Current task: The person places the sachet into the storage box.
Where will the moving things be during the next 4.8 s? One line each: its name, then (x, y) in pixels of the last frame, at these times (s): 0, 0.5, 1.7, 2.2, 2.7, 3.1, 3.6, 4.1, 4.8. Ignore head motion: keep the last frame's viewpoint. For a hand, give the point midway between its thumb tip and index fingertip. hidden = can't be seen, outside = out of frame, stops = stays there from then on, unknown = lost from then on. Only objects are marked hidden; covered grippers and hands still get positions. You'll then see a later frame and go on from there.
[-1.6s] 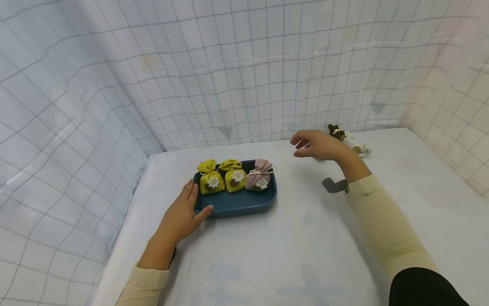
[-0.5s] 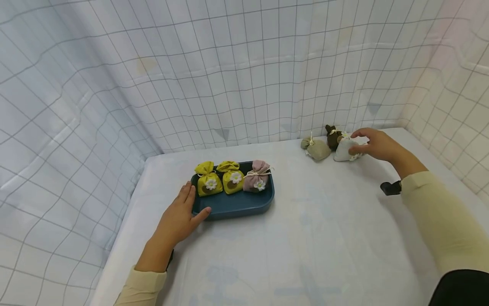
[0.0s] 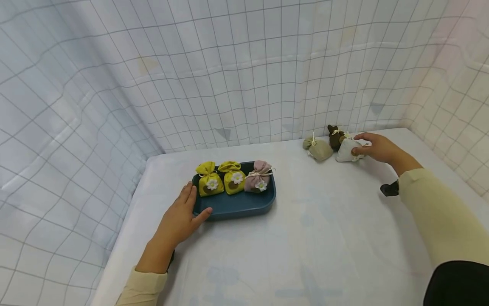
white sachet: (350, 150) (347, 152) (344, 151) (332, 145) (317, 144) (301, 144) (284, 146) (267, 153) (248, 157)
right hand: (343, 145) (343, 148) (338, 148) (326, 143) (311, 141) (296, 142) (278, 144) (260, 151) (241, 155)

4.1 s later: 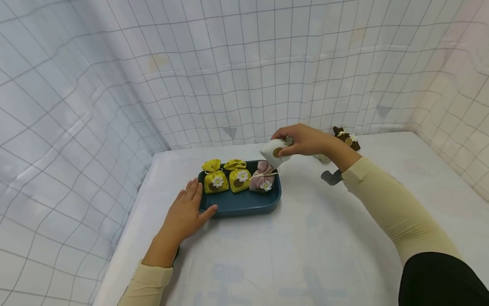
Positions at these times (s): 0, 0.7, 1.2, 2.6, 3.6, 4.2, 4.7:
white sachet: (274, 152) (256, 156) (254, 160) (258, 197) stops
right hand: (267, 150) (248, 154) (246, 158) (249, 197) (274, 168) (312, 144) (312, 145)

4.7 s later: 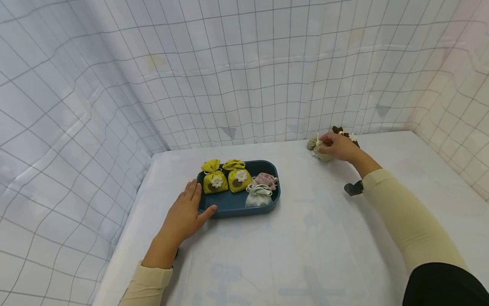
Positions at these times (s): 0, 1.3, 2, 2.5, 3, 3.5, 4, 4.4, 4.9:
olive beige sachet: (322, 150) (316, 146) (320, 146) (317, 146) (307, 143) (282, 139) (255, 148) (237, 159) (217, 173)
right hand: (311, 145) (309, 148) (315, 145) (310, 144) (299, 139) (274, 136) (248, 145) (229, 155) (211, 169)

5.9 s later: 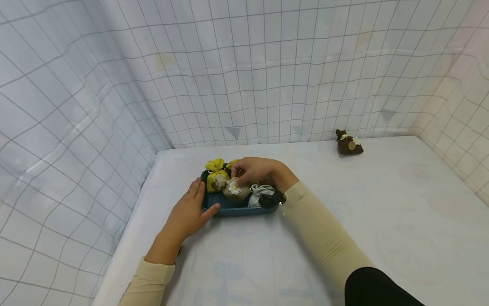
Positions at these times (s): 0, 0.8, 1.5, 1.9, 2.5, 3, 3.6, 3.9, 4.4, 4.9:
dark brown sachet: (349, 144) (349, 144) (349, 144) (349, 144) (349, 144) (349, 144) (348, 144) (344, 146) (340, 148) (340, 149)
right hand: (228, 184) (235, 183) (257, 165) (299, 154) (340, 144) (348, 139) (347, 137) (344, 138) (338, 142) (335, 146)

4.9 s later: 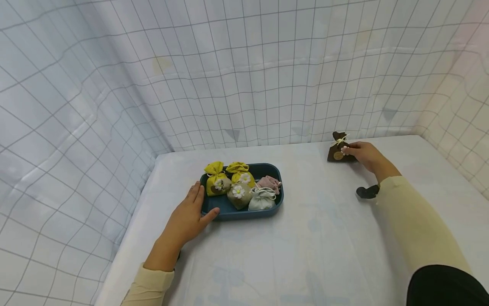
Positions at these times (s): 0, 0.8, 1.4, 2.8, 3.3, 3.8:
dark brown sachet: (340, 150) (337, 150) (330, 145) (286, 142) (260, 146) hidden
right hand: (336, 147) (333, 147) (326, 142) (284, 139) (258, 142) unknown

